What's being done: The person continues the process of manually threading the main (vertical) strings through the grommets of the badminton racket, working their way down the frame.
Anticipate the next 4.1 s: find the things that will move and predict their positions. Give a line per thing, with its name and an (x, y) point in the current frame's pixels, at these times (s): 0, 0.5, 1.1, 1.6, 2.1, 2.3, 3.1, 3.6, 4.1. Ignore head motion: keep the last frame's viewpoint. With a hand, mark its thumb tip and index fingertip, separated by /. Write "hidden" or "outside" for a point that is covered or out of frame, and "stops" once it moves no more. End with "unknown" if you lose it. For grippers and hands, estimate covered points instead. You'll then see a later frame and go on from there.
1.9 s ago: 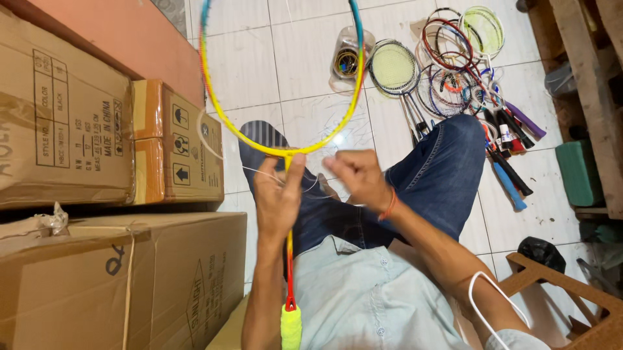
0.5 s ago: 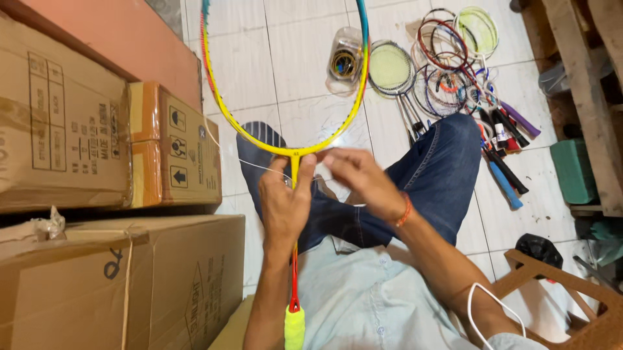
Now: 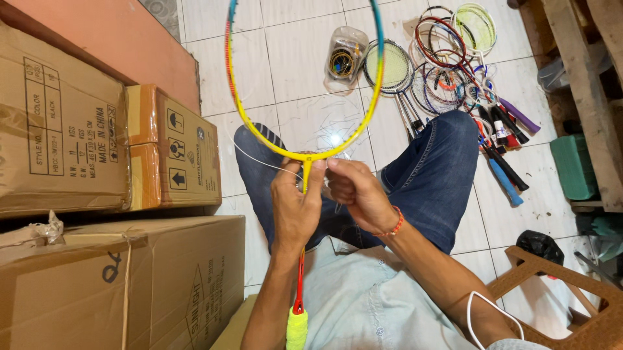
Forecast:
yellow and teal badminton racket: (308, 157) (311, 155) (315, 163) (316, 163) (321, 168) (327, 183) (324, 248) stops
white racket string: (327, 173) (331, 191) (336, 183) (338, 194) (340, 191) (346, 185) (378, 170) (376, 172) (374, 173)
left hand: (320, 161)/(318, 151) (324, 159)/(335, 164) (332, 170)/(336, 172) (332, 171)/(339, 171) (335, 178)/(337, 169) (339, 188)/(332, 158) (338, 254)/(342, 253) (341, 254)/(346, 255) (340, 254)/(348, 252)
right hand: (328, 160)/(333, 179) (336, 193)/(352, 220) (341, 182)/(336, 186) (346, 186)/(339, 190) (344, 172)/(341, 170) (349, 177)/(341, 174) (400, 110)/(403, 114) stops

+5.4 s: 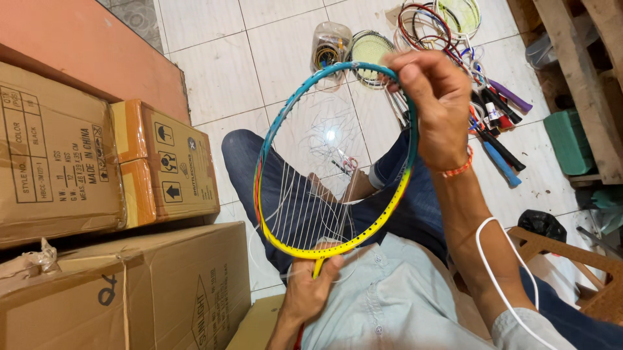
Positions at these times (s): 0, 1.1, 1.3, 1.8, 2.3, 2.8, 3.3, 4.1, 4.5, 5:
yellow and teal badminton racket: (320, 254) (312, 251) (312, 248) (313, 176) (310, 181) (313, 183) (312, 183) (288, 162) (220, 174) (212, 176)
white racket string: (358, 160) (394, 48) (390, 55) (372, 64) (380, 128) (378, 132) (377, 133) (360, 180) (300, 191) (289, 181)
left hand: (341, 258)/(349, 255) (332, 255)/(342, 249) (330, 251)/(342, 249) (329, 177)/(344, 196) (325, 185)/(323, 217) (328, 187)/(333, 205) (329, 186)/(331, 211) (302, 164)/(319, 168) (240, 174)/(260, 174) (223, 173)/(241, 185)
right hand: (403, 69)/(395, 64) (388, 60)/(396, 39) (380, 70)/(381, 74) (371, 65)/(363, 66) (335, 149)/(332, 139) (336, 148)/(330, 142) (335, 154)/(329, 148) (437, 166)/(441, 161) (382, 104)/(387, 104) (366, 125)/(381, 129)

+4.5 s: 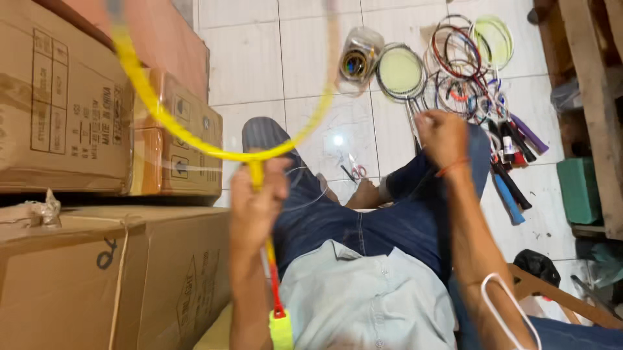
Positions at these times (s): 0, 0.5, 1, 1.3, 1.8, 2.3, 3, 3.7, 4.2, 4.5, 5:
yellow and teal badminton racket: (254, 157) (245, 158) (255, 156) (265, 153) (252, 155) (258, 146) (287, 145) (231, 153) (251, 148) (297, 149) (291, 152)
white racket string: (316, 190) (306, 177) (307, 177) (312, 176) (303, 175) (311, 177) (326, 156) (297, 178) (302, 173) (333, 162) (331, 159)
left hand: (274, 162)/(292, 166) (258, 158)/(271, 173) (269, 155)/(280, 170) (280, 154)/(288, 167) (266, 151)/(278, 166) (274, 144)/(281, 155) (300, 146)/(306, 161) (247, 148)/(266, 167) (266, 145)/(277, 159) (311, 150)/(314, 164) (304, 149)/(313, 169)
right hand: (416, 118)/(420, 119) (394, 136)/(408, 143) (385, 140)/(395, 144) (376, 130)/(370, 138) (386, 123)/(383, 132) (400, 128)/(399, 139) (361, 135)/(358, 121) (394, 140)/(402, 152) (388, 131)/(391, 144) (360, 140)/(341, 143) (360, 132)/(349, 131)

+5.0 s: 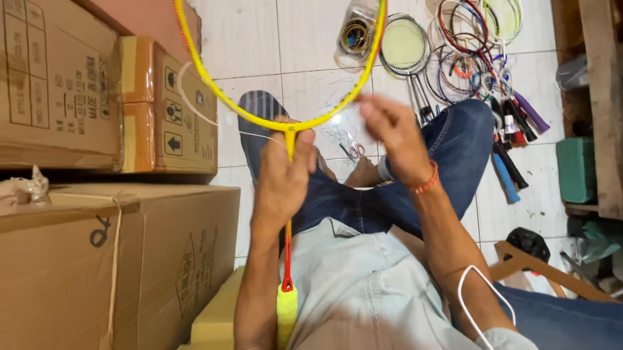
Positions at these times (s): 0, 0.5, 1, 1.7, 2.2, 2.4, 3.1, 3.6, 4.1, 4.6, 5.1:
yellow and teal badminton racket: (290, 127) (279, 126) (259, 128) (277, 125) (315, 129) (302, 128) (261, 126) (185, 145) (267, 132) (252, 135) (291, 128)
white racket string: (331, 136) (308, 175) (307, 161) (326, 154) (328, 145) (329, 156) (315, 169) (273, 140) (316, 161) (310, 134) (328, 134)
left hand: (304, 124)/(313, 146) (294, 125)/(302, 142) (275, 125)/(283, 139) (298, 133)/(306, 125) (329, 154)/(330, 154) (321, 151)/(326, 155) (287, 134)/(288, 132) (227, 137)/(227, 132) (303, 154)/(300, 155) (297, 137)/(289, 170) (302, 130)/(307, 126)
right hand: (362, 107)/(351, 106) (366, 101)/(360, 89) (362, 113)/(358, 101) (349, 130)/(349, 132) (333, 133)/(323, 139) (332, 144)/(329, 150) (357, 146)/(365, 150) (378, 136)/(386, 140) (328, 158)/(320, 150) (356, 138)/(359, 138) (350, 122)/(334, 117)

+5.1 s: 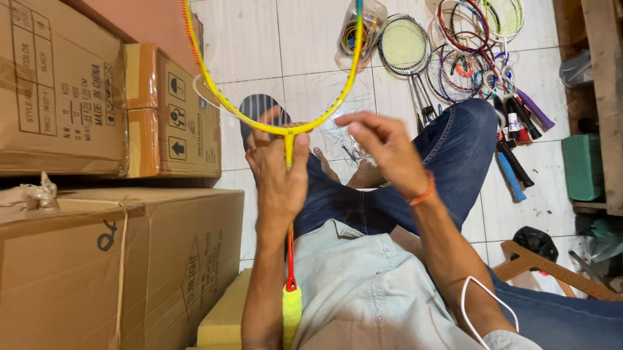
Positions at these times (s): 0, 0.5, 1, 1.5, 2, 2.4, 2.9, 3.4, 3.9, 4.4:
yellow and teal badminton racket: (289, 131) (309, 141) (302, 142) (307, 146) (317, 178) (319, 232) (322, 233) (319, 227) (319, 230) (324, 219)
white racket string: (326, 136) (332, 174) (336, 170) (343, 162) (354, 168) (383, 154) (383, 156) (490, 96) (446, 56) (432, 64)
left hand: (300, 133)/(305, 129) (347, 142)/(348, 144) (332, 148)/(335, 146) (341, 152)/(345, 146) (345, 182)/(343, 153) (347, 237)/(354, 224) (350, 238)/(356, 226) (349, 233)/(355, 219) (348, 238)/(354, 222) (350, 223)/(355, 211)
right hand: (348, 124)/(332, 119) (334, 165)/(351, 189) (354, 155)/(341, 162) (351, 151)/(340, 162) (364, 138)/(358, 138) (410, 97)/(415, 93) (416, 96)/(419, 97) (546, 96)/(502, 100) (458, 54)/(475, 43) (426, 74)/(442, 60)

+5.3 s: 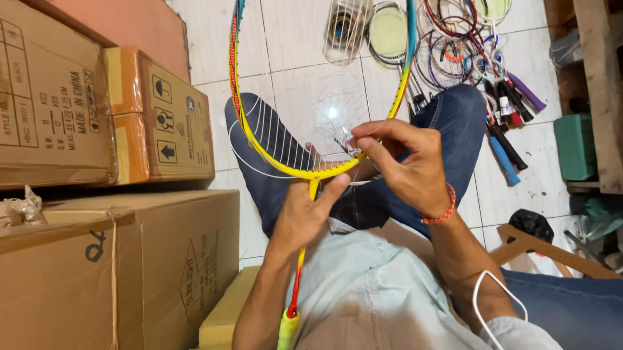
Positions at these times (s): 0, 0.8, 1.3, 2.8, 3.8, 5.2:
yellow and teal badminton racket: (314, 176) (294, 150) (201, 166) (240, 146) (236, 145) (252, 146)
white racket string: (355, 139) (340, 173) (284, 159) (297, 159) (294, 159) (299, 163)
left hand: (351, 178)/(336, 144) (321, 151)/(333, 158) (222, 160)/(238, 159) (259, 137)/(280, 145) (255, 141)/(272, 140) (274, 141)/(294, 153)
right hand: (351, 141)/(347, 131) (379, 164)/(365, 164) (427, 75)/(423, 81) (366, 99)/(382, 107) (370, 138)/(374, 142) (321, 152)/(318, 161)

